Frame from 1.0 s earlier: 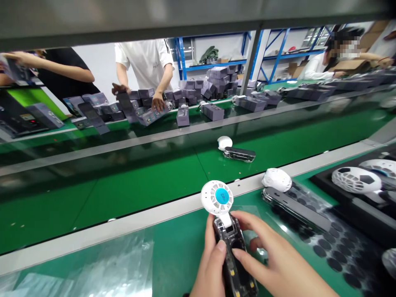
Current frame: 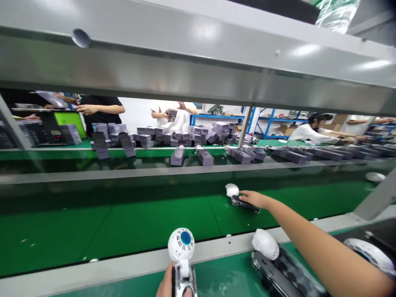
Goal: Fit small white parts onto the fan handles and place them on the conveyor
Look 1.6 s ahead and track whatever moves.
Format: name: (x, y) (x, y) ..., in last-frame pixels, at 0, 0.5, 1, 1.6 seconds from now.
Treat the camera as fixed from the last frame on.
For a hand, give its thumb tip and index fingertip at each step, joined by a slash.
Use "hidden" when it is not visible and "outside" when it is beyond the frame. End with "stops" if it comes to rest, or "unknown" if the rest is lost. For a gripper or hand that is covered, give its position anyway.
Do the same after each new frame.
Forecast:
handheld fan with white head and clear handle: (241, 200) (252, 263) outside outside
right hand: (239, 197)/(239, 194) (261, 268)/(244, 248) unknown

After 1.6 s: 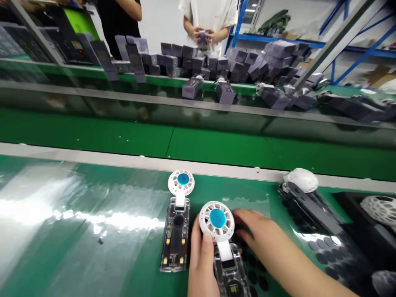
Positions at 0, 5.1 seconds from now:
handheld fan with white head and clear handle: (225, 254) (227, 184)
left hand: (204, 225)/(201, 215) (233, 173)/(221, 168)
right hand: (246, 230)/(231, 223) (350, 288)/(330, 273)

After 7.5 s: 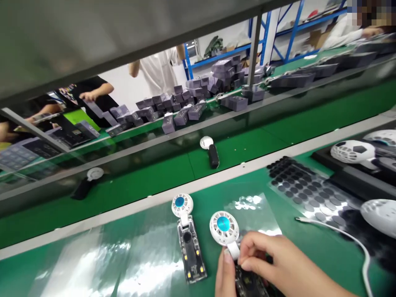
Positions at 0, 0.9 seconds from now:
handheld fan with white head and clear handle: (234, 252) (240, 265)
right hand: (243, 260)/(243, 265) (252, 280)/(250, 290)

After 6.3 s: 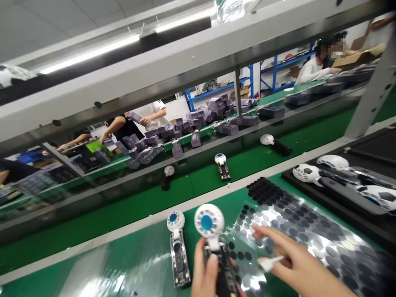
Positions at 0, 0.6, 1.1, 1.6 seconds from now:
handheld fan with white head and clear handle: (216, 249) (213, 257) (216, 257) (217, 258)
white charging cable: (275, 262) (234, 252) (236, 247) (225, 262)
left hand: (213, 255)/(203, 238) (201, 251)/(207, 249) (204, 249)/(210, 249) (205, 251)/(213, 251)
right hand: (266, 261)/(251, 233) (240, 245)/(233, 249) (240, 245)/(235, 248) (222, 262)/(220, 272)

